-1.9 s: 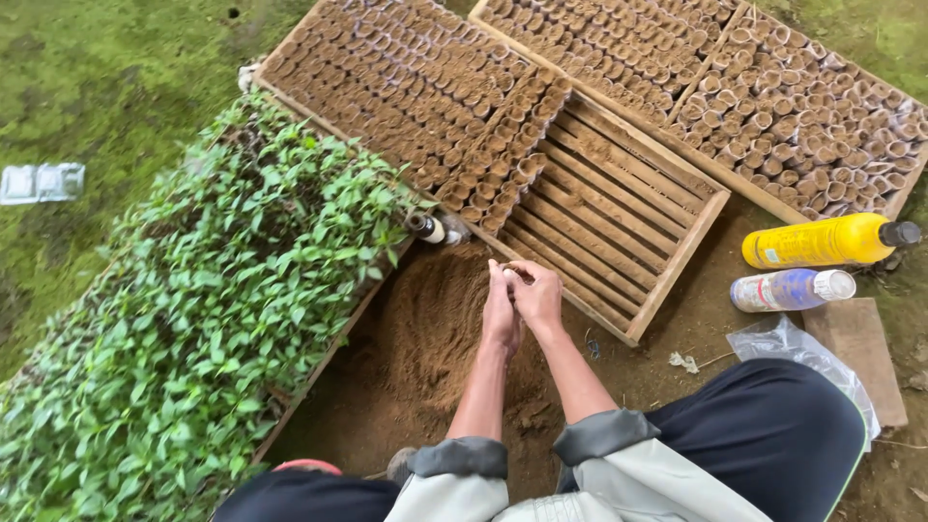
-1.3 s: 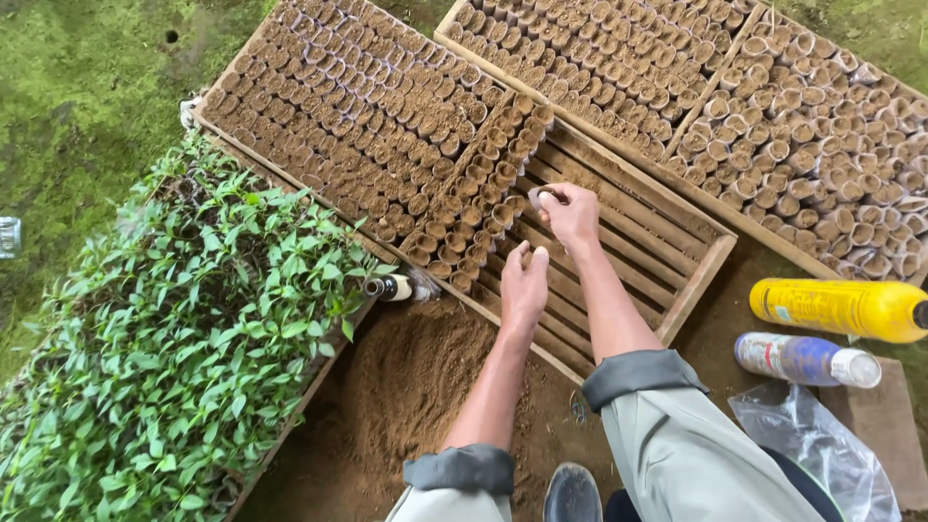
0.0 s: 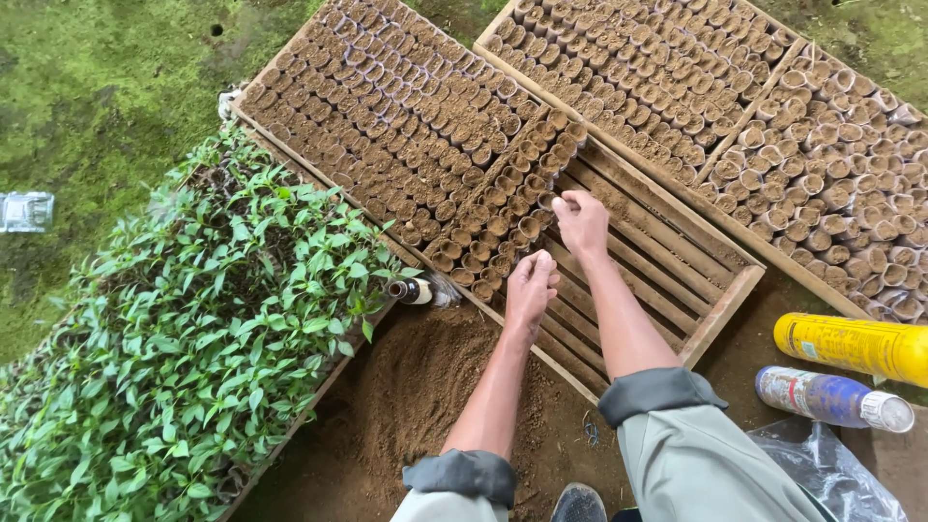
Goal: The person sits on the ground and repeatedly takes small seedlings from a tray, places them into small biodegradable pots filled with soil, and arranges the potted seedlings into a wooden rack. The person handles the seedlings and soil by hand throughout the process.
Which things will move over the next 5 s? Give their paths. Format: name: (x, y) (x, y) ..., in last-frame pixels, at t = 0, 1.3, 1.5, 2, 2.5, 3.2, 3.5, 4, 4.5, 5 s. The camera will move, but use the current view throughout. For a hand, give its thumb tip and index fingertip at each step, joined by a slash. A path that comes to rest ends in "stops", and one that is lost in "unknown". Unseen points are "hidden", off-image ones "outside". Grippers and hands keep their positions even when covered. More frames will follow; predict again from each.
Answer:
small plastic seedling bag pot: hidden (458, 301) (461, 299) (462, 303) (464, 303) (432, 404) (413, 407) (414, 414) (419, 422) (427, 414)
left hand: (545, 256)/(544, 253) (413, 398)/(417, 390) (408, 406)/(412, 397) (433, 394)/(438, 385) (424, 410)/(429, 401) (407, 399)/(415, 395) (402, 414)/(395, 404) (400, 422)/(391, 409) (410, 439)/(404, 417) (419, 423)/(423, 424)
right hand: (553, 201)/(561, 195) (464, 305)/(466, 304) (468, 305)/(469, 305) (480, 315)/(481, 313) (471, 310)/(473, 310) (438, 403)/(445, 410) (431, 408)/(434, 415) (419, 420)/(422, 419) (416, 419)/(419, 421) (431, 414)/(436, 421)

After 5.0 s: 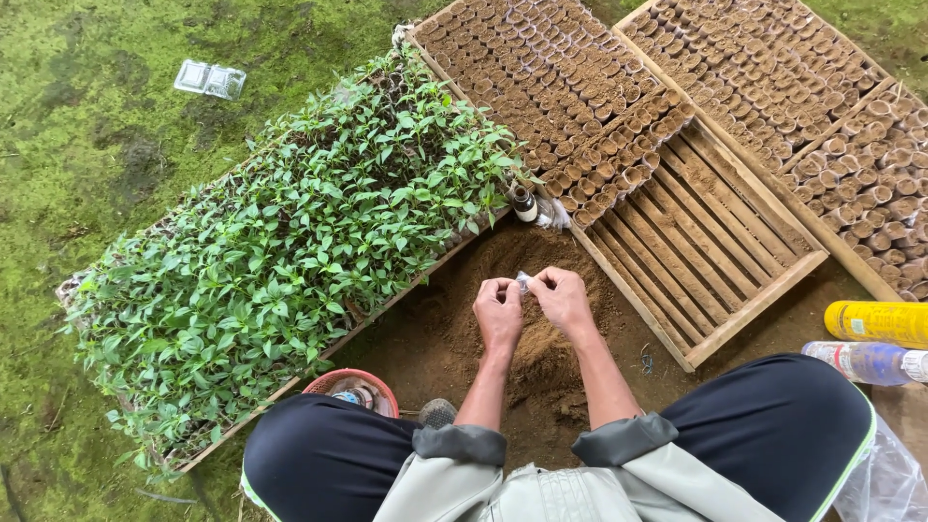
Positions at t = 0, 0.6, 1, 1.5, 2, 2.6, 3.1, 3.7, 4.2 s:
small plastic seedling bag pot: (523, 281) (524, 279) (526, 280) (524, 280) (522, 284) (491, 285) (493, 286) (501, 288) (502, 290)
left hand: (515, 288)/(518, 289) (522, 288)/(517, 283) (522, 288)/(525, 288) (524, 290)/(516, 280) (517, 293)/(517, 291) (486, 291)/(488, 289) (485, 289)/(488, 290) (501, 290)/(505, 295) (503, 292)/(508, 295)
right hand: (527, 282)/(529, 289) (531, 286)/(529, 283) (531, 285)/(530, 284) (530, 287)/(528, 288) (528, 289)/(526, 288) (497, 331)/(495, 299) (509, 306)/(508, 299) (515, 291)/(511, 281) (519, 290)/(513, 281)

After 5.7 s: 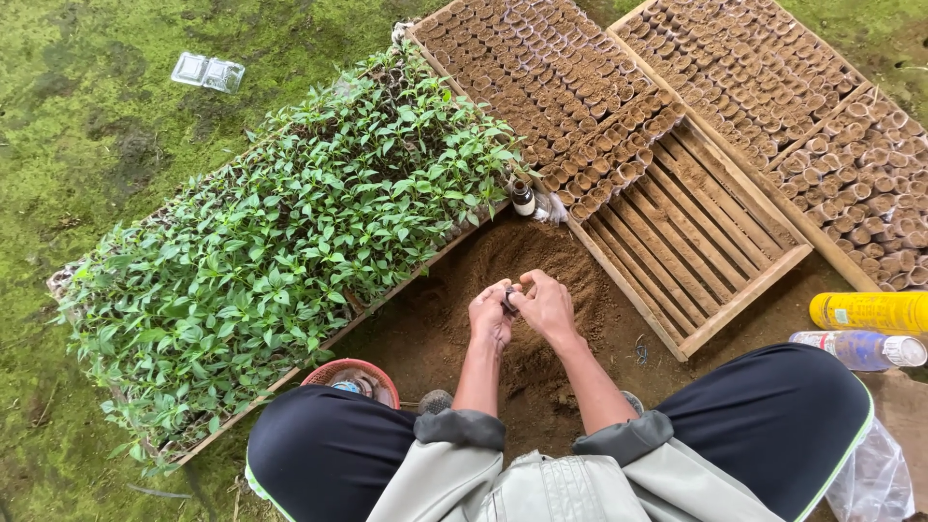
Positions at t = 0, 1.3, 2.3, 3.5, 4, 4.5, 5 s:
small plastic seedling bag pot: (510, 299) (492, 295) (489, 287) stops
left hand: (502, 286)/(503, 280) (475, 282)/(479, 277) (473, 279)/(474, 275) (478, 278)/(476, 275) (482, 281)/(483, 277) (480, 281)/(489, 278) (473, 276)/(482, 274)
right hand: (513, 295)/(519, 283) (516, 342)/(513, 341) (500, 279)/(496, 271) (504, 283)/(494, 276) (503, 293)/(498, 291) (520, 281)/(519, 274) (509, 336)/(509, 328)

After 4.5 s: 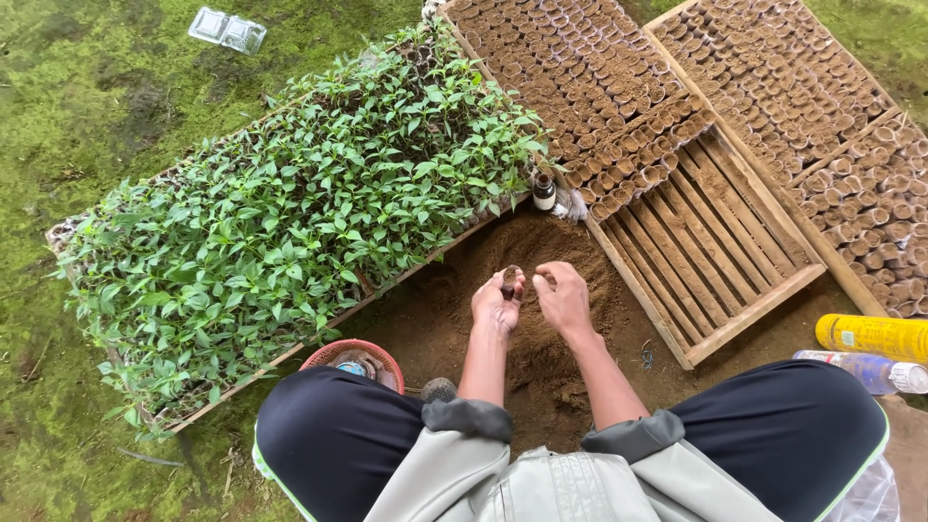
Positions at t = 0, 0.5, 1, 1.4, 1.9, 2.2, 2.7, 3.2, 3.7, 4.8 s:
left hand: (494, 273)/(503, 271) (488, 268)/(498, 267) (495, 262)/(503, 259) (498, 262)/(506, 257) (496, 267)/(506, 262) (495, 261)/(509, 259) stops
right hand: (537, 278)/(537, 270) (517, 331)/(517, 323) (538, 265)/(536, 255) (533, 262)/(529, 254) (545, 273)/(538, 265) (515, 335)/(524, 320) (535, 288)/(539, 292) (525, 278)/(527, 282) (525, 274)/(529, 282) (531, 282)/(532, 284)

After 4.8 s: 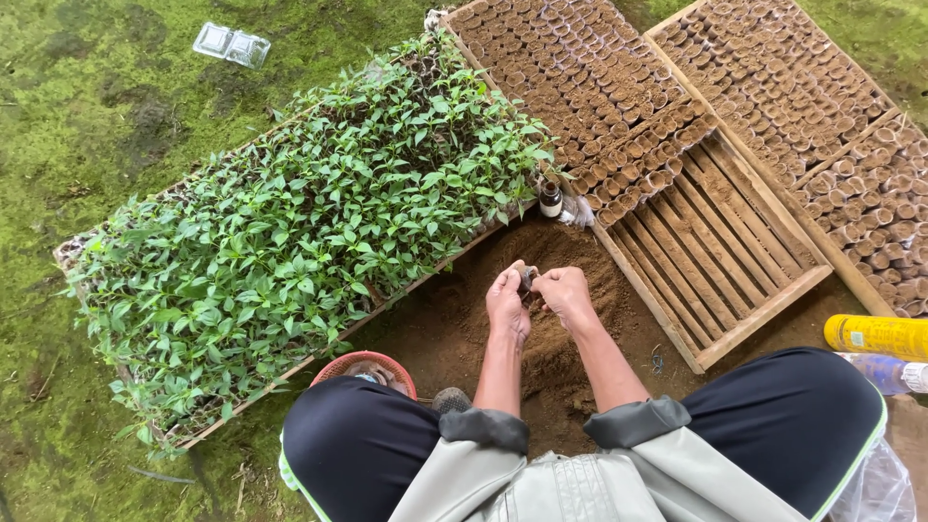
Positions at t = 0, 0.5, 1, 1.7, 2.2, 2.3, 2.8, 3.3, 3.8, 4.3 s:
left hand: (511, 269)/(515, 261) (507, 271)/(514, 264) (509, 269)/(520, 264) (526, 266)/(532, 258) (523, 265)/(535, 258) (523, 265)/(535, 259) (527, 268)/(534, 258) (530, 269)/(533, 258) (521, 269)/(527, 261) (530, 271)/(530, 255)
right hand: (532, 287)/(533, 289) (548, 275)/(543, 265) (546, 273)/(535, 262) (540, 280)/(540, 274) (545, 271)/(552, 261) (543, 269)/(549, 263) (538, 280)/(541, 275) (540, 288)/(543, 288) (552, 271)/(553, 274) (536, 278)/(539, 273)

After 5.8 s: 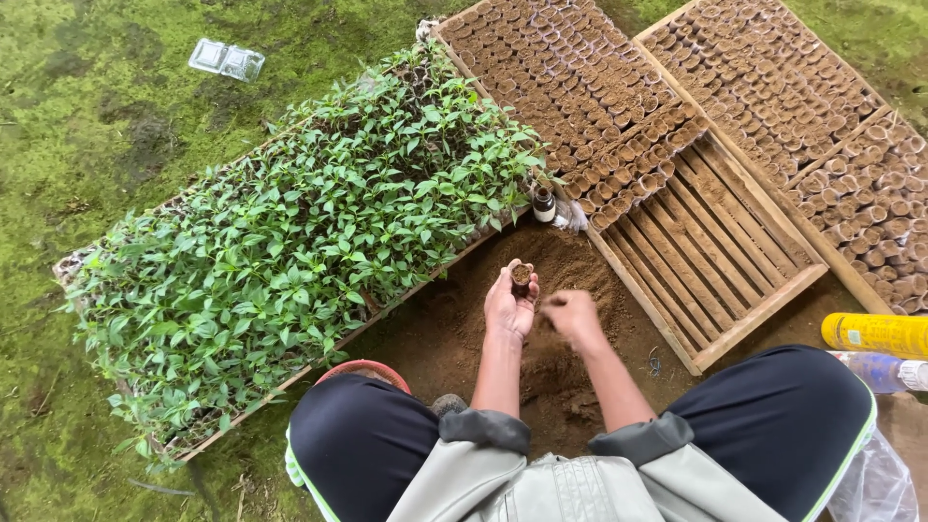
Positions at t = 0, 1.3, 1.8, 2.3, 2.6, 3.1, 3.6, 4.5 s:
small plastic seedling bag pot: (521, 280) (530, 277) (535, 275) (567, 276) (617, 257) (682, 159) (663, 148) (661, 145)
left hand: (501, 268)/(515, 262) (516, 268)/(519, 259) (520, 265)/(525, 258) (554, 262)/(563, 254) (604, 241)/(602, 233) (668, 192)/(650, 184) (665, 175)/(645, 170) (666, 180)/(641, 178)
right hand: (541, 315)/(539, 306) (531, 267)/(540, 261) (545, 269)/(556, 264) (583, 261)/(587, 259) (635, 243)/(635, 241) (685, 158)/(685, 156) (660, 147)/(658, 142) (662, 140)/(660, 142)

